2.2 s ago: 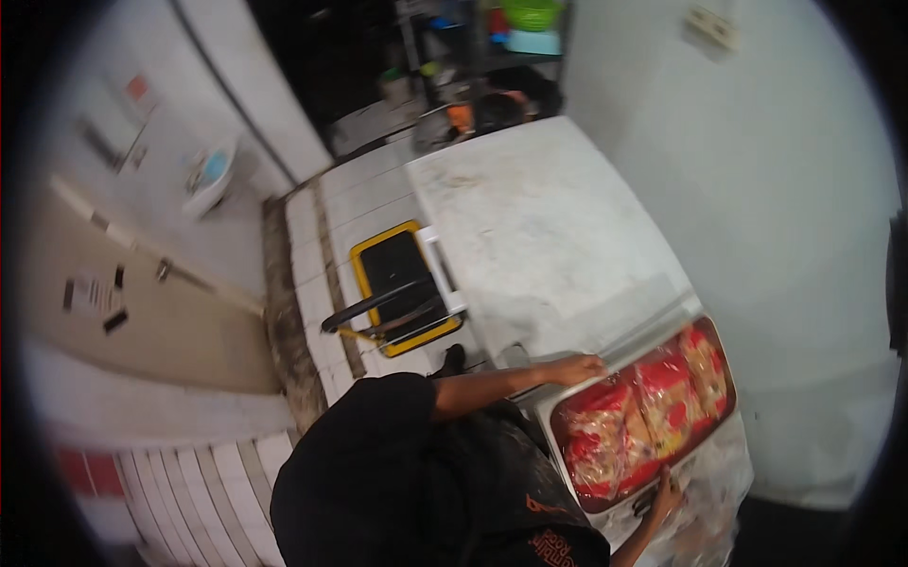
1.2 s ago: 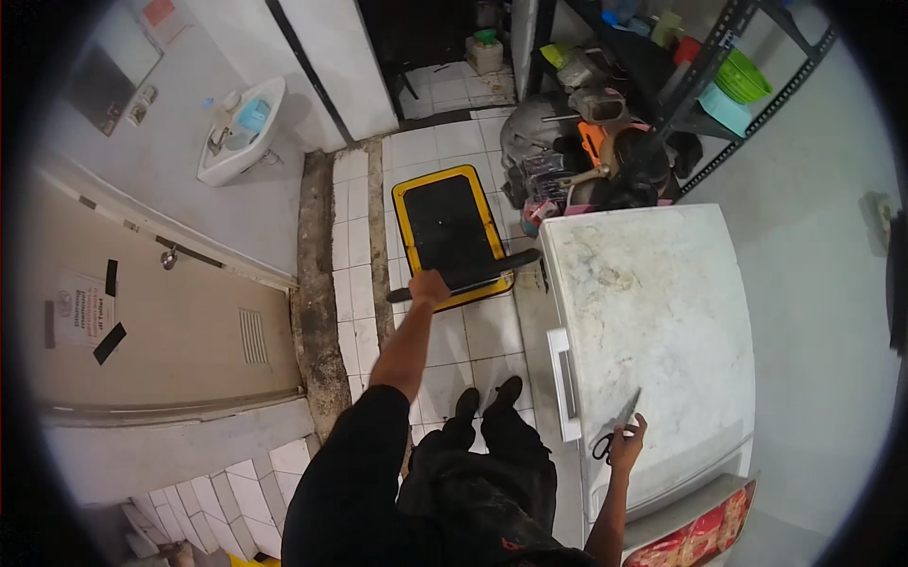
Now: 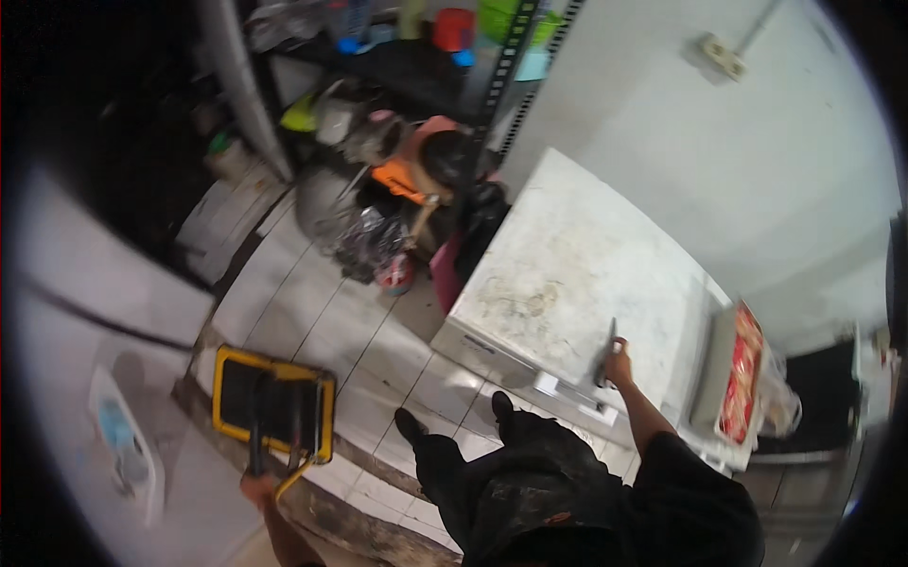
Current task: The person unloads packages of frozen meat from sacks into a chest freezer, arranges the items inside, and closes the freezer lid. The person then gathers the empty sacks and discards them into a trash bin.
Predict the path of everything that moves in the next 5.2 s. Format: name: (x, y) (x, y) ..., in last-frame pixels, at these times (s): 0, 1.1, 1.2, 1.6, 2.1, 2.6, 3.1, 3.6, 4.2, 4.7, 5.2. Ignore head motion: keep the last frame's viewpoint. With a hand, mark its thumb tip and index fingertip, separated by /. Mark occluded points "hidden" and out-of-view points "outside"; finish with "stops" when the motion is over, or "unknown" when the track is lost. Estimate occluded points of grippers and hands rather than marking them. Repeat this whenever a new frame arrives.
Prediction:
black-handled scissors: (607, 357) hidden hidden (670, 426) stops
yellow and black platform trolley: (274, 404) (387, 449) (387, 449) (387, 449) (387, 449) hidden hidden hidden hidden hidden hidden
white chest freezer lid: (575, 291) (575, 291) (575, 291) (575, 294) (688, 200) (656, 141) (696, 157) stops
clear plastic bag of pink meat: hidden hidden hidden hidden (597, 304) (597, 304) (597, 304) (572, 290) (576, 290) (589, 308) (577, 291)
translucent labeled bag of pale meat: hidden hidden hidden hidden (564, 335) (564, 335) (564, 335) (564, 335) (564, 335) (583, 320) (601, 334)
left hand: (266, 462)/(259, 461) (550, 415)/(554, 397) (547, 414)/(549, 396) (544, 413)/(541, 401) (755, 216)/(758, 188) (747, 138)/(763, 114) (607, 269)/(607, 264) (557, 305)/(547, 290) (560, 304)/(553, 303) (561, 316)/(554, 317) (556, 298)/(553, 283)
right hand: (609, 354)/(617, 338) (667, 392)/(675, 383) (665, 390)/(672, 382) (656, 413)/(659, 406) (652, 430)/(658, 425) (646, 467)/(653, 464) (620, 429)/(617, 426) (568, 475)/(557, 478) (579, 338)/(573, 342) (561, 347)/(560, 351) (594, 352)/(589, 363)

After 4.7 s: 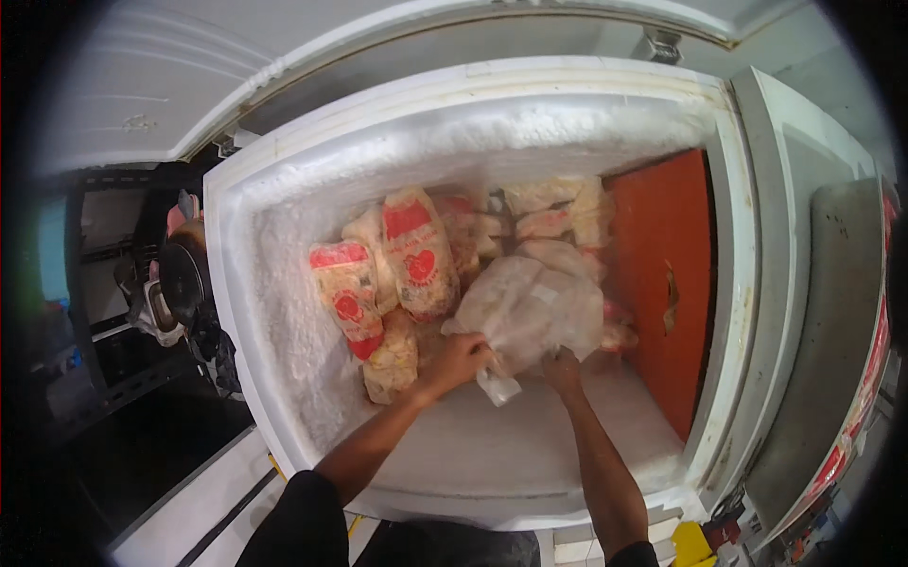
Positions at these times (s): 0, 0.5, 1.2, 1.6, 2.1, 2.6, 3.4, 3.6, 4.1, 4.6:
clear plastic bag of pink meat: (525, 309) (504, 260) (487, 479) hidden hidden hidden hidden hidden hidden hidden
translucent labeled bag of pale meat: (567, 269) (572, 350) outside hidden hidden hidden (879, 383) (879, 374) hidden hidden
left hand: (486, 341)/(477, 345) (482, 284)/(464, 259) (415, 424)/(435, 408) unknown
right hand: (541, 347)/(549, 342) (559, 406)/(566, 410) outside unknown

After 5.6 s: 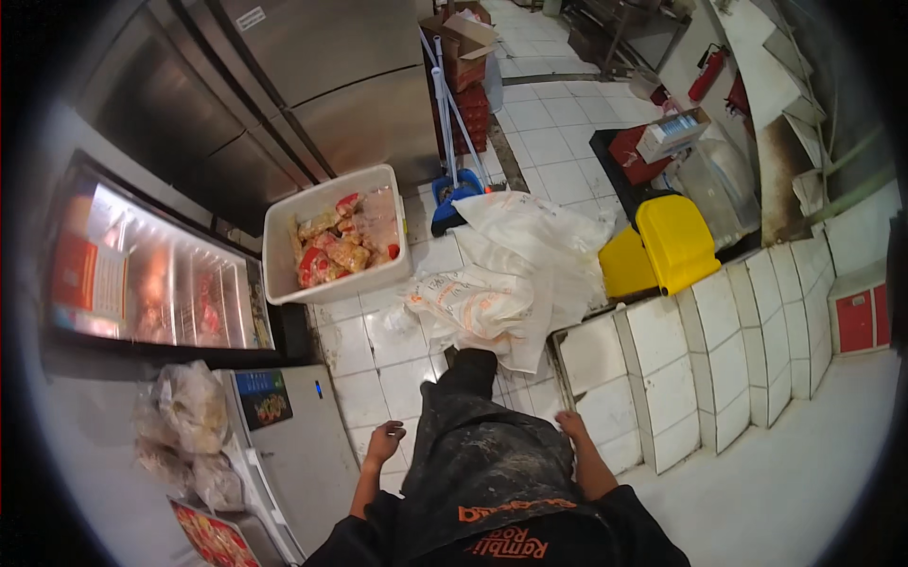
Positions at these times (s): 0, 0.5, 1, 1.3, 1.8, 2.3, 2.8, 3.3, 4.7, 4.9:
bunch of empty white sacks: (508, 276) (508, 276) (501, 301) (508, 309) (495, 278) (477, 226) (585, 179) (534, 145) (585, 140) (598, 146)
yellow trash bin lid: (678, 242) (678, 242) (678, 242) (678, 242) (678, 242) (678, 242) (678, 242) (678, 252) (732, 261) (733, 262)
left hand: (403, 426)/(402, 421) (426, 312)/(414, 308) (441, 337)/(426, 328) (479, 335)/(477, 332) (458, 316)/(458, 316) (438, 275)/(440, 275) (515, 207)/(515, 209) (492, 156)/(493, 161) (540, 129)/(541, 135) (553, 130)/(554, 136)
right hand: (554, 412)/(555, 412) (595, 293)/(607, 285) (543, 273)/(547, 261) (511, 305)/(518, 302) (495, 289)/(498, 290) (520, 247)/(516, 247) (621, 220)/(611, 220) (635, 224)/(644, 219) (738, 260)/(742, 258) (739, 262)/(742, 259)

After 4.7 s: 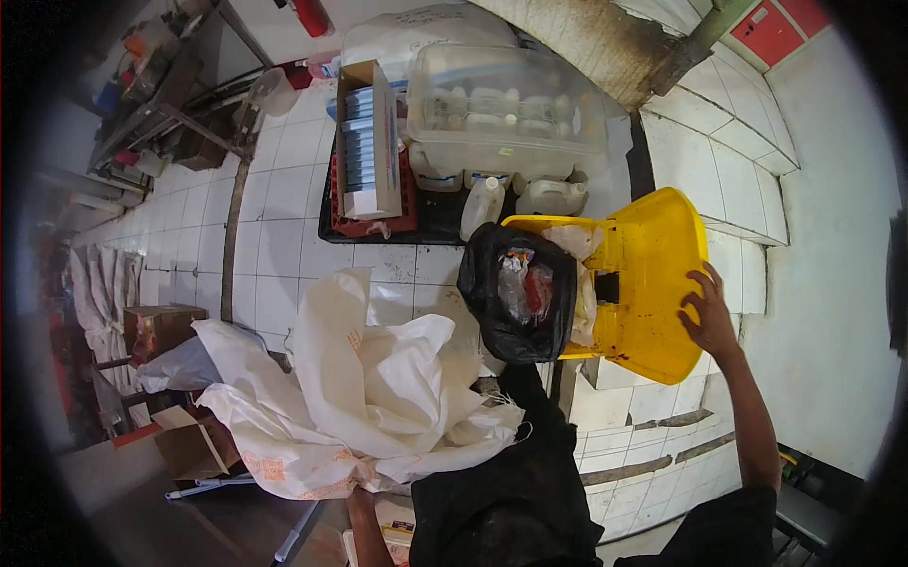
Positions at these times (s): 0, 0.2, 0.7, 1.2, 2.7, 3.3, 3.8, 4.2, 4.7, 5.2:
bunch of empty white sacks: (362, 397) (375, 387) (353, 360) (371, 280) (544, 270) (560, 291) (547, 296) (547, 293) (544, 299) (537, 302)
black trash bag: (518, 293) (518, 293) (518, 293) (565, 302) (605, 305) (559, 276) (562, 269) (546, 282) stops
left hand: (347, 469)/(351, 460) (352, 462)/(356, 451) (352, 435)/(355, 423) (419, 378)/(414, 365) (549, 339)/(554, 324) (566, 321)/(562, 317) (563, 334)/(562, 330) (505, 303)/(504, 299) (494, 280)/(493, 281) (454, 288)/(449, 285)
right hand: (677, 313)/(680, 302) (679, 310)/(679, 294) (577, 312)/(601, 297) (587, 310)/(584, 309) (620, 311)/(616, 313) (602, 304)/(606, 301) (621, 301)/(621, 302) (581, 282)/(598, 255) (524, 322)/(535, 295) (530, 300)/(539, 275)

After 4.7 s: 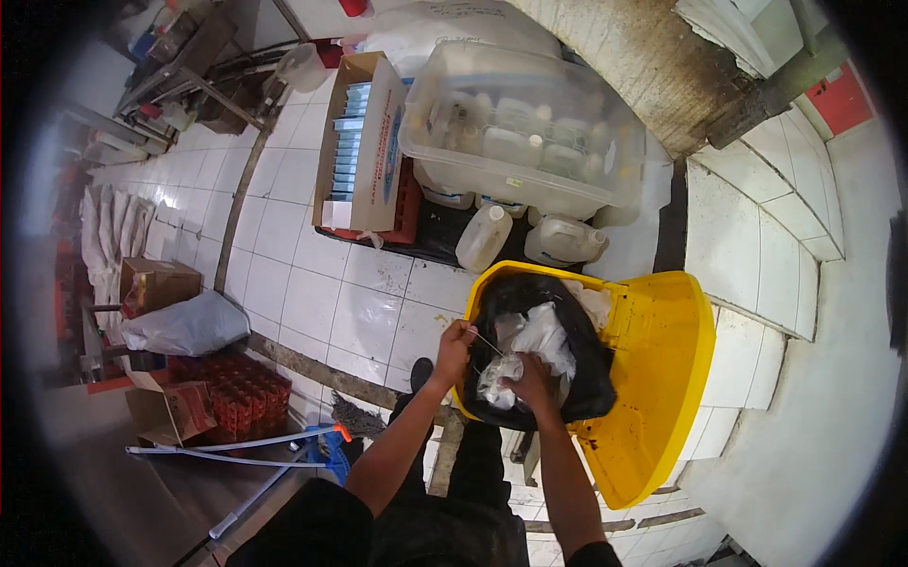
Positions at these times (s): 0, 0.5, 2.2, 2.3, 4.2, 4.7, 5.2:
black trash bag: (539, 350) (535, 347) (508, 353) (504, 354) hidden hidden hidden
left hand: (476, 327)/(475, 328) (429, 328)/(425, 321) (458, 367)/(442, 357) (451, 359)/(434, 348) (261, 399)/(271, 403) (134, 252)/(140, 253) (151, 272)/(156, 274)
right hand: (502, 375)/(522, 347) (519, 347)/(535, 322) (494, 425)/(506, 410) (489, 424)/(500, 407) (234, 194)/(239, 188) (240, 162)/(248, 164) (160, 154)/(164, 153)

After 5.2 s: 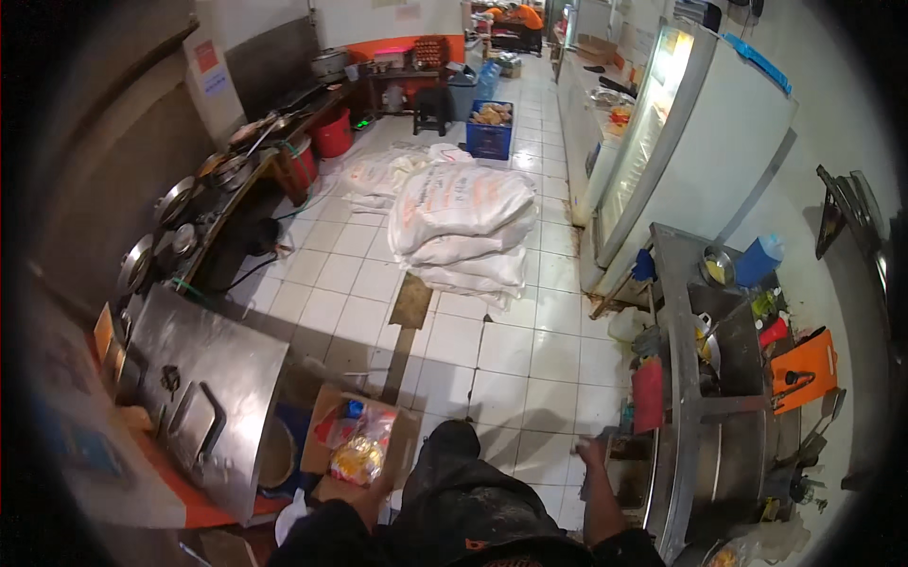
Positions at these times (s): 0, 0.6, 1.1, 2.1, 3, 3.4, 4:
left hand: (399, 468)/(398, 467) (471, 271)/(459, 270) (514, 215)/(509, 215) (528, 157)/(527, 162) (540, 84)/(540, 86) (592, 84)/(592, 86) (622, 103)/(626, 104)
right hand: (578, 445)/(580, 439) (622, 389)/(624, 390) (616, 235)/(616, 235) (618, 104)/(618, 106) (624, 96)/(630, 99) (627, 105)/(637, 104) (624, 86)/(633, 83)

